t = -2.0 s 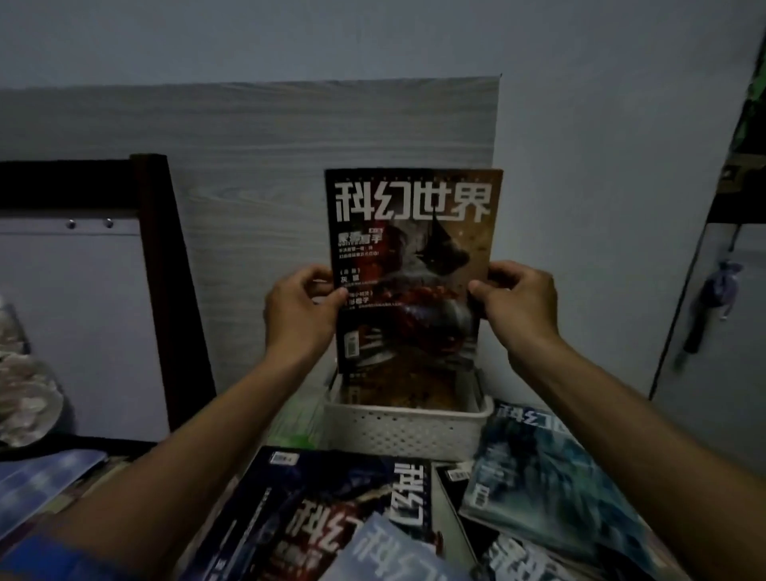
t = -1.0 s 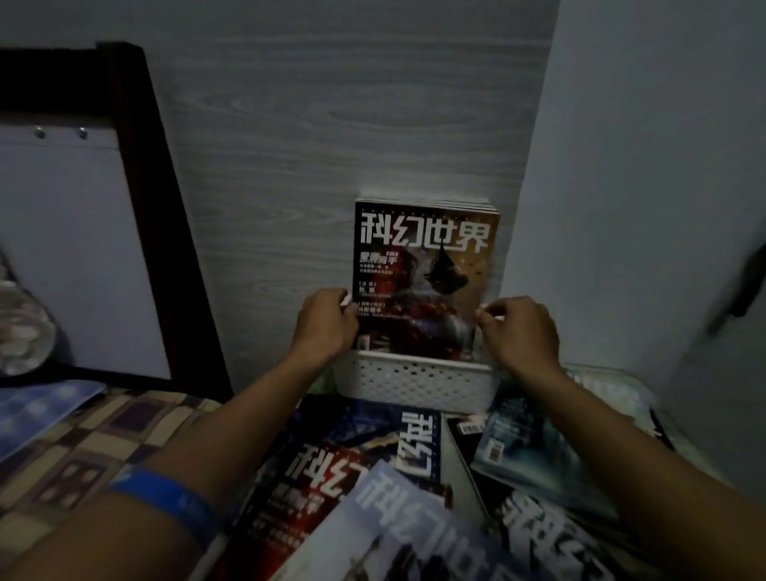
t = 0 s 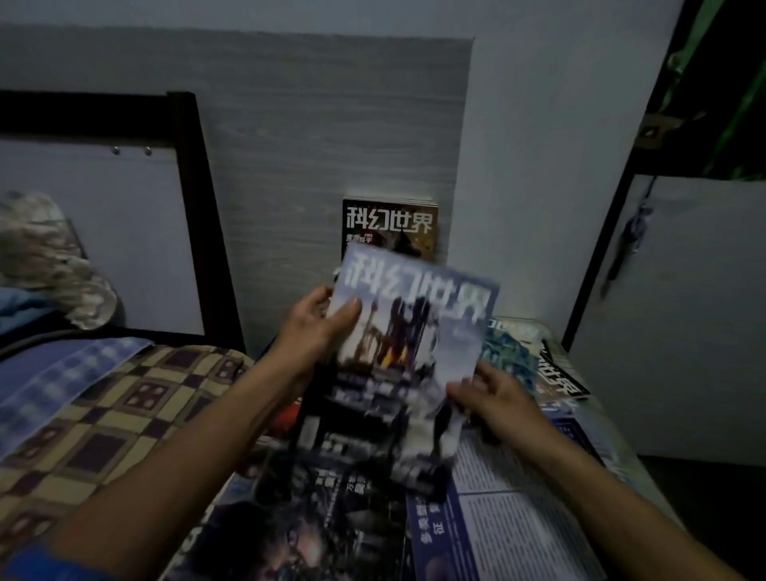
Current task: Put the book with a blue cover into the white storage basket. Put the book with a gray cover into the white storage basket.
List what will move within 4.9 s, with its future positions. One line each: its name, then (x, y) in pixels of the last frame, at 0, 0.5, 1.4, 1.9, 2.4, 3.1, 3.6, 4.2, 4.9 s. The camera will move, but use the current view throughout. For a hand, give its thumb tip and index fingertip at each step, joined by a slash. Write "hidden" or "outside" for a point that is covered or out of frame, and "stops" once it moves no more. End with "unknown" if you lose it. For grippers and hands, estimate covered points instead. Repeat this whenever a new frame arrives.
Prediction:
blue magazine with rocket launch cover: (395, 365) (419, 322) (387, 242) (385, 248) (392, 259) (392, 259) (392, 259) hidden hidden
gray magazine with spaceship tower cover: (503, 515) (503, 515) (503, 515) (503, 515) (503, 515) (505, 483) (488, 324) (410, 203) (389, 250)
left hand: (359, 301)/(358, 296) (363, 355)/(375, 336) (345, 258)/(344, 257) (346, 275)/(350, 275) (402, 393)/(410, 392) (439, 392)/(465, 394) (398, 330)/(411, 321) (344, 214)/(347, 199) (346, 263)/(345, 256)
right hand: (443, 385)/(440, 374) (476, 336)/(470, 338) (428, 253)/(431, 257) (425, 263)/(428, 271) (462, 364)/(459, 366) (536, 564)/(506, 457) (515, 346)/(514, 331) (454, 236)/(453, 228) (426, 270)/(428, 271)

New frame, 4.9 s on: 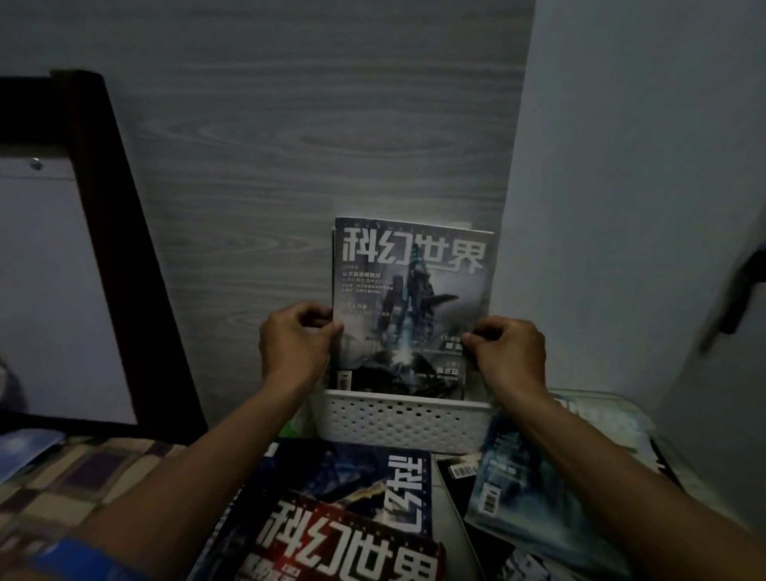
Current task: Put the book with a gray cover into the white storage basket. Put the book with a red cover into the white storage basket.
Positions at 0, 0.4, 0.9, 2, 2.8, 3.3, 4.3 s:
gray magazine with spaceship tower cover: (407, 311) (406, 326) (413, 345) (413, 345) hidden hidden hidden
gray magazine with radial ring cover: (524, 578) (524, 578) (524, 578) (508, 520) (416, 266) (401, 321) (402, 353)
dark red cover magazine: (341, 549) (341, 549) (341, 549) (341, 549) (341, 549) (341, 549) outside
left hand: (338, 324)/(337, 314) (333, 351)/(332, 341) outside (388, 561)/(375, 510) (330, 268)/(326, 265) (332, 330)/(330, 331) outside
right hand: (462, 332)/(465, 332) (476, 340)/(471, 358) outside outside (503, 262)/(506, 264) (460, 328)/(461, 336) outside

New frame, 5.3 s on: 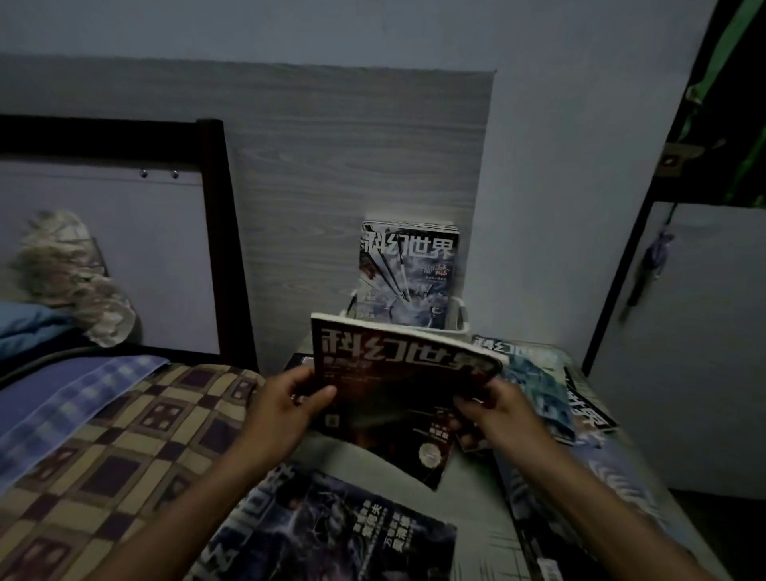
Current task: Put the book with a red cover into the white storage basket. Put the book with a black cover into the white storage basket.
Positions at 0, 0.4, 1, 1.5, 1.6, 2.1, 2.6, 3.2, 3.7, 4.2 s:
dark red cover magazine: (395, 395) (406, 259) (405, 280) (405, 280) (405, 277) (406, 279) (406, 279) (406, 279) hidden hidden
black magazine with creature face cover: (335, 535) (335, 535) (335, 535) (335, 535) (335, 535) outside (387, 491) (404, 398) (413, 267) (408, 258)
left hand: (331, 385)/(343, 371) (345, 260)/(350, 248) (361, 283)/(362, 283) (362, 297)/(358, 299) (356, 306)/(354, 307) (346, 545)/(365, 482) (330, 401)/(305, 340) (340, 395)/(350, 365) (351, 279)/(345, 266) (362, 265)/(366, 260)
right hand: (455, 393)/(448, 385) (458, 258)/(457, 248) (446, 277)/(445, 283) (451, 289)/(451, 293) (442, 305)/(441, 306) (383, 523)/(395, 498) (434, 450)/(427, 456) (460, 426)/(450, 389) (466, 295)/(469, 285) (448, 274)/(450, 275)

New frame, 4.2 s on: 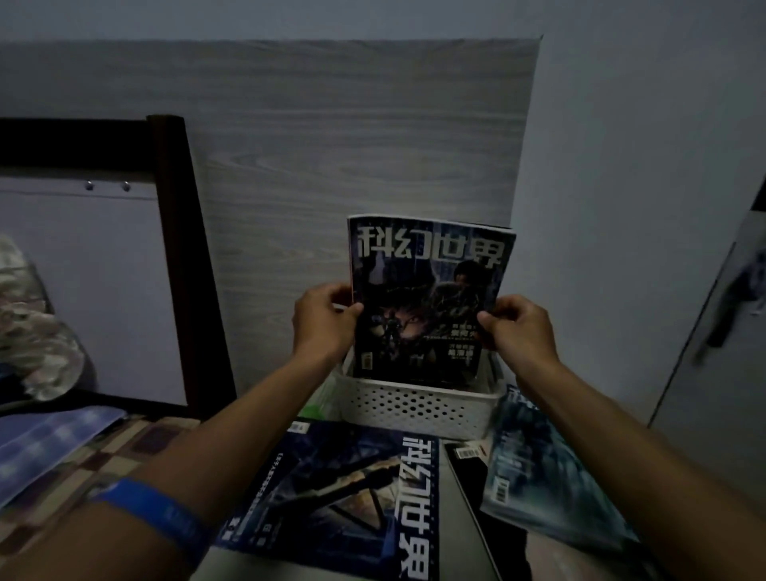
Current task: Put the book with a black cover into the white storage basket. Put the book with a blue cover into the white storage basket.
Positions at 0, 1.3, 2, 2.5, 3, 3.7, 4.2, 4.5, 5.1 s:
black magazine with creature face cover: (423, 302) (421, 321) (428, 353) (428, 353) (428, 353) (428, 353) hidden hidden hidden
dark blue magazine with gold structure cover: (337, 497) (337, 497) (337, 497) (318, 544) (321, 552) (394, 497) (410, 356) (425, 296) (419, 330)
left hand: (359, 303)/(364, 296) (381, 382)/(366, 328) (328, 451)/(316, 426) outside/(293, 544) outside/(306, 478) (288, 478)/(268, 499) (310, 389)/(318, 373) (354, 312)/(359, 314) (411, 296)/(381, 214)
right hand: (476, 314)/(479, 315) (454, 313)/(466, 294) (458, 420)/(457, 420) outside outside (497, 488)/(545, 434) (492, 372)/(492, 345) (486, 280)/(491, 281) (428, 282)/(459, 212)

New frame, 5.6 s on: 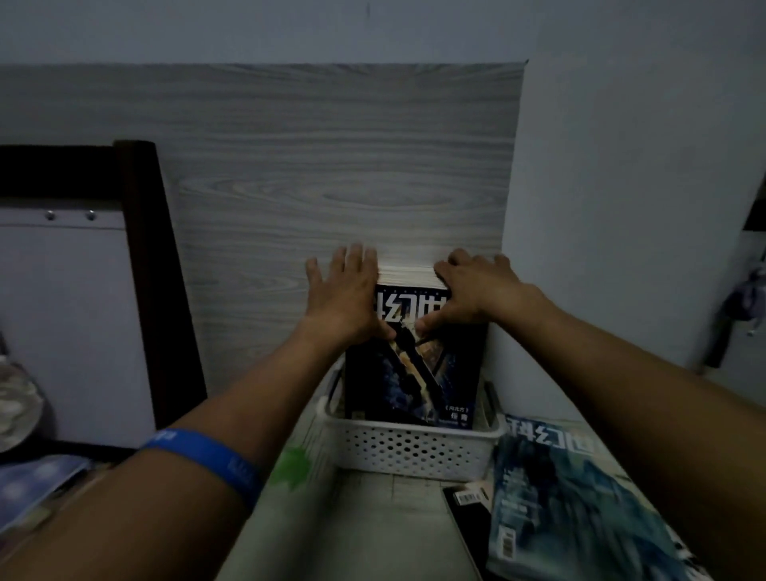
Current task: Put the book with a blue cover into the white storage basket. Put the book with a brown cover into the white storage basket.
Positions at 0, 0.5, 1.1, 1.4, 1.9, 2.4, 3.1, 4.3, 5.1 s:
teal blue magazine with mountain cover: (569, 509) (587, 518) outside (542, 436) (426, 343) (425, 367) (446, 425) (446, 425) hidden
brown magazine with dark sphere cover: (474, 529) (474, 529) (474, 529) (474, 529) (474, 529) (474, 529) (561, 571) (421, 317) (420, 370)
left hand: (395, 329)/(372, 247) (537, 571)/(509, 515) outside (395, 452)/(402, 439) (352, 351)/(350, 349) (347, 383)/(339, 380) outside (352, 346)/(347, 350) (383, 433)/(387, 409)
right hand: (416, 325)/(442, 269) outside/(556, 523) outside (633, 438)/(647, 444) (484, 335)/(488, 340) (477, 365)/(490, 396) outside (492, 313)/(494, 316) (490, 413)/(496, 403)

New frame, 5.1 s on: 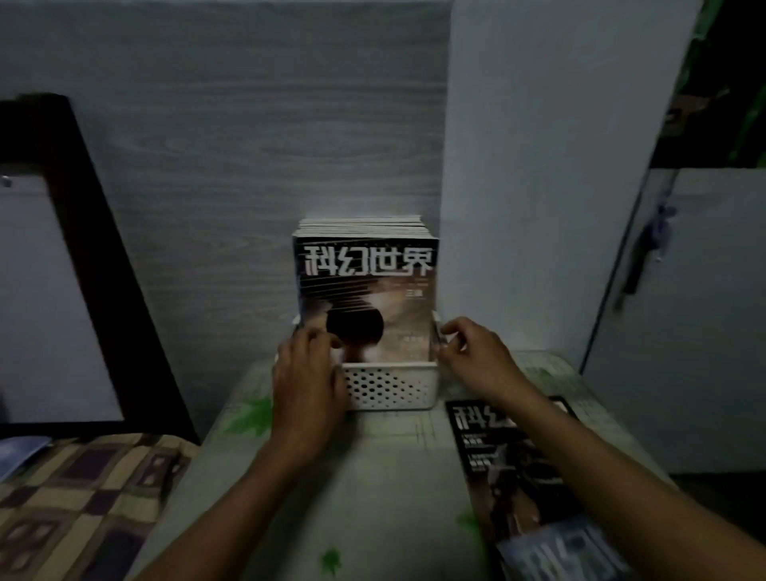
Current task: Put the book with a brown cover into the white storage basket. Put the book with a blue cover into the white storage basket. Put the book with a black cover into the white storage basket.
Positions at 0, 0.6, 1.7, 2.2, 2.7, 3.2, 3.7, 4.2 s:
light blue magazine with white shell cover: (563, 557) outside (363, 256) (355, 304) (357, 311) (357, 311) (357, 311) hidden
black magazine with robot cover: (521, 479) (521, 479) (521, 479) (521, 479) (521, 479) (528, 541) (436, 393) (363, 275)
left hand: (336, 370)/(339, 349) outside (278, 256)/(274, 215) (298, 309)/(294, 288) (304, 353)/(306, 351) (486, 498)/(485, 503) (360, 391)/(373, 372) (294, 275)/(298, 261)
right hand: (432, 343)/(439, 335) (644, 575)/(697, 545) (445, 222)/(439, 208) (411, 283)/(414, 288) (481, 344)/(487, 354) (568, 506)/(592, 497) (522, 375)/(513, 385) (424, 248)/(430, 253)

